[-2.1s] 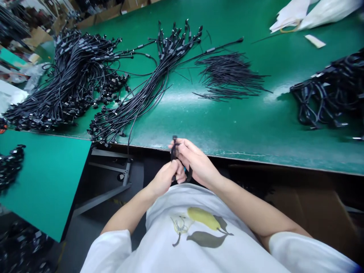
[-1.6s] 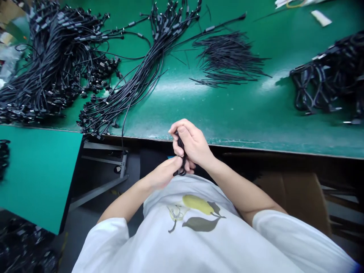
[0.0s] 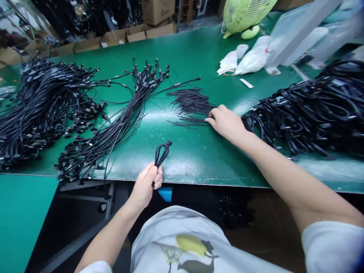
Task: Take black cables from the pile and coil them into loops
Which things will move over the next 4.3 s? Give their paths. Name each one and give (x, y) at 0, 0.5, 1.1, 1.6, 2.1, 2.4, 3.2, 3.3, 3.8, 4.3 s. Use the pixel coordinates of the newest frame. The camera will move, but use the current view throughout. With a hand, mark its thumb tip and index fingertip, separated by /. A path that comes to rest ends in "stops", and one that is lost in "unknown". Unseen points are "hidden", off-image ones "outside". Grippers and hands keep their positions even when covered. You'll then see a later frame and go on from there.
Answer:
black cable: (159, 161) (157, 168) (168, 168) (167, 167) (161, 159) (149, 172) (156, 177) (155, 177) (151, 167) (167, 175)
black twist tie: hidden (208, 121) (178, 160) hidden hidden hidden (154, 171) (154, 175) hidden hidden
left hand: (158, 166)/(160, 175) (157, 172)/(160, 180) (168, 176)/(171, 162) (166, 177)/(164, 160) (165, 173)/(158, 155) (147, 173)/(159, 173) (142, 181)/(151, 183) (150, 179)/(157, 173) (157, 171)/(158, 158) (163, 173)/(172, 180)
right hand: (202, 116)/(208, 122) (207, 116)/(210, 119) (183, 158)/(183, 160) (167, 188)/(163, 183) (165, 171)/(163, 170) (149, 165)/(159, 170) (159, 169)/(164, 174) (159, 172)/(163, 176) (162, 167)/(164, 159) (162, 156)/(162, 155)

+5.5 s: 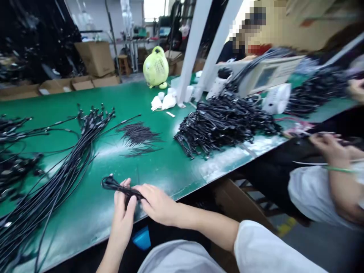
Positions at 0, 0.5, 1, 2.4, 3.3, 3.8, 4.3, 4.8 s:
black cable: hidden hidden hidden outside (89, 239) (135, 173) (90, 199) (89, 244)
left hand: (134, 194)/(131, 185) (65, 224)/(71, 211) (53, 228)/(58, 220) outside (36, 270)/(47, 263) outside (36, 269)/(64, 249) outside

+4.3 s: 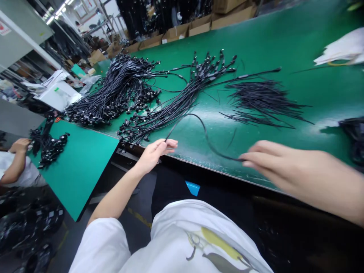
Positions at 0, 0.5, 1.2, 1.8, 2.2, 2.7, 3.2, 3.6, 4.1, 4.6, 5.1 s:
black cable: (202, 125) (194, 150) (201, 151) (201, 157) (209, 163) (211, 160) (215, 156) (204, 148) (199, 147) (205, 150) (209, 154)
black twist tie: (232, 139) (232, 139) (232, 139) (232, 139) (232, 139) (232, 139) (232, 139) (231, 141) (200, 152) hidden hidden
left hand: (167, 141)/(174, 145) (171, 151)/(181, 155) (195, 156)/(196, 165) (197, 157)/(203, 169) (203, 165)/(208, 178) (206, 157)/(204, 175) (214, 159)/(216, 169) (203, 147)/(200, 161) (202, 150)/(205, 151) (199, 160)/(203, 158) (206, 161)/(204, 165)
right hand: (249, 162)/(243, 162) (235, 143)/(229, 143) (204, 151)/(206, 139) (209, 136)/(202, 141) (233, 122)/(210, 139) (225, 120)/(208, 136) (214, 139)/(208, 154) (237, 138)/(237, 138) (204, 155)/(205, 156) (203, 164)/(197, 162) (204, 169)/(200, 167)

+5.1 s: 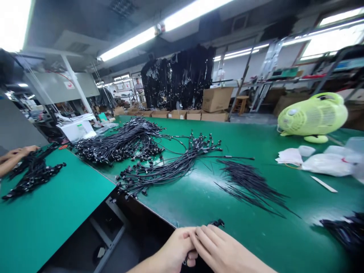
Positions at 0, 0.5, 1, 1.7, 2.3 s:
black cable: (208, 229) (208, 222) (198, 220) (194, 229) (204, 222)
left hand: (206, 237)/(204, 243) (206, 229)/(207, 231) unknown
right hand: (204, 249)/(199, 245) (205, 245)/(200, 235) (208, 228)/(204, 228) (199, 228)/(202, 239) (204, 223)/(213, 243)

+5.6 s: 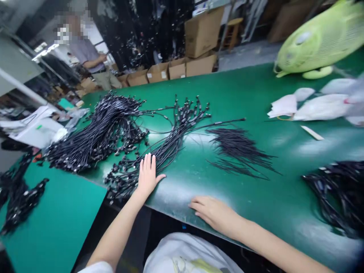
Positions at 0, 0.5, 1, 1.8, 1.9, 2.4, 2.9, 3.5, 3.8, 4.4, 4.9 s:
black cable: hidden hidden (158, 149) (117, 77) (119, 81) (139, 131) (141, 161) (178, 179) (171, 167) (205, 197) (213, 214)
left hand: (163, 172)/(153, 155) (164, 151)/(154, 141) (163, 150)/(156, 143) (108, 76)/(112, 79) unknown
right hand: (197, 212)/(189, 211) (193, 199)/(188, 202) (194, 200)/(189, 204) (195, 193)/(190, 200) (195, 192)/(191, 199) (157, 118)/(155, 122) (219, 174)/(217, 177) (225, 179)/(222, 176) (221, 211)/(216, 210) (211, 189)/(208, 200) (220, 188)/(212, 191)

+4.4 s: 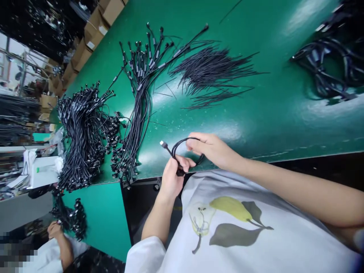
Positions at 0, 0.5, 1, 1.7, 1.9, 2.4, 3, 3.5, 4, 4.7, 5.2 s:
black cable: (183, 152) (197, 161) (206, 171) (171, 150) (172, 150) (172, 150) (170, 151) (172, 152) (190, 159) (191, 182) (204, 181)
left hand: (173, 156)/(183, 165) (198, 169)/(200, 180) (202, 161)/(214, 171) (173, 150)/(176, 151) (172, 149)/(178, 150) (176, 151)/(178, 153) (170, 151)/(176, 152) (179, 154)/(179, 155) (191, 163)/(199, 168) (194, 168)/(199, 175) (203, 181)/(202, 191)
right hand: (184, 142)/(189, 152) (187, 138)/(188, 142) (183, 136)/(188, 145) (186, 165)/(178, 147) (186, 166)/(182, 143) (184, 164)/(178, 145) (185, 155)/(183, 153) (184, 153)/(186, 147) (182, 151)/(183, 149) (199, 167)/(192, 168) (210, 178)/(217, 176)

